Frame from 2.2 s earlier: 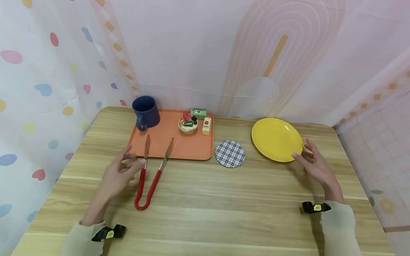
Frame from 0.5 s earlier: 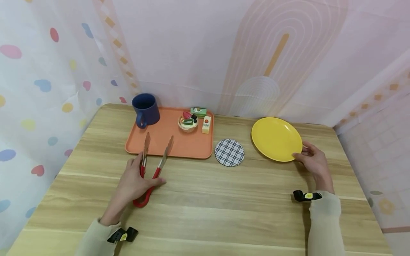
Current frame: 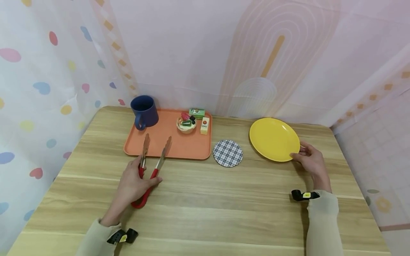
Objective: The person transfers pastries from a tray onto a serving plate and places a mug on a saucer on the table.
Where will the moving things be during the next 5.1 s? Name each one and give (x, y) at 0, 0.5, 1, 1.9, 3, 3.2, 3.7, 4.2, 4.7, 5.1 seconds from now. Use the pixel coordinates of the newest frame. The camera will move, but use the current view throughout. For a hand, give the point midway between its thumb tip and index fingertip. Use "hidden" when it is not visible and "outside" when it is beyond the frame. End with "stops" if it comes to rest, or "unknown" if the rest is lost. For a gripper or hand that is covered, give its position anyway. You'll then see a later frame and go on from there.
red-handled metal tongs: (150, 168) (150, 164) (152, 160) (158, 154) (164, 147) (165, 146) (168, 143) stops
left hand: (144, 166) (146, 165) (147, 158) (154, 150) (161, 148) (162, 148) (165, 143) stops

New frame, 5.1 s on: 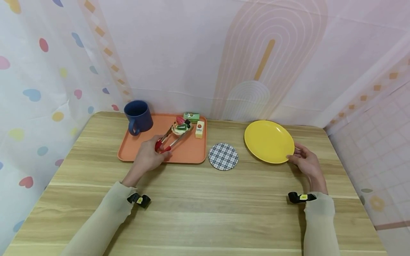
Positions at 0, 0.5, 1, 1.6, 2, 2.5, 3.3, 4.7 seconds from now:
red-handled metal tongs: (165, 144) (165, 145) (166, 144) (171, 142) (176, 141) (183, 141) (193, 139) (206, 136)
round fruit-topped cream tart: (181, 127) (183, 127) (184, 126) (189, 124) (195, 123) (202, 123) (212, 123) (226, 120)
left hand: (160, 144) (160, 145) (160, 144) (165, 143) (170, 143) (177, 142) (186, 142) (199, 137)

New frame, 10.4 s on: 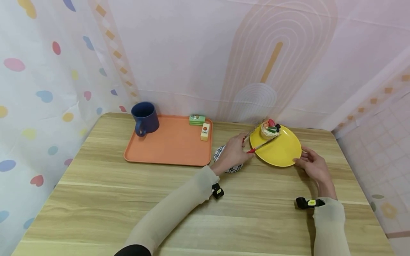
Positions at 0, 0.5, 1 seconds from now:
red-handled metal tongs: (249, 145) (246, 145) (241, 143)
left hand: (242, 144) (239, 146) (233, 144)

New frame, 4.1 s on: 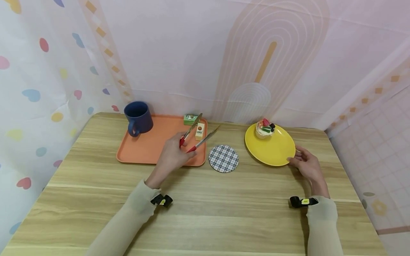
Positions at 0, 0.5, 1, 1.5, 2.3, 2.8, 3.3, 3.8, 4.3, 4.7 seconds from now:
red-handled metal tongs: (190, 143) (184, 146) (182, 148) (181, 148) (181, 148) (180, 147) (179, 147) (180, 146) (183, 146) (188, 146)
yellow and white cake slice: (200, 131) (200, 131) (200, 131) (200, 131) (199, 130) (199, 130) (199, 129) (201, 128) (205, 126) (210, 126)
left hand: (183, 143) (178, 146) (176, 148) (175, 150) (174, 149) (172, 149) (172, 149) (173, 148) (176, 147) (181, 146)

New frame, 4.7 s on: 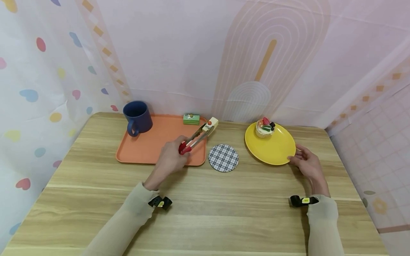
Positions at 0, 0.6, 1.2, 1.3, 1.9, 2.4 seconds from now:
red-handled metal tongs: (188, 146) (195, 146) (201, 146) (203, 145) (211, 147) (218, 147)
yellow and white cake slice: (210, 125) (219, 126) (225, 126) (227, 126) (237, 127) (244, 129)
left hand: (181, 146) (188, 147) (195, 147) (196, 147) (204, 148) (211, 149)

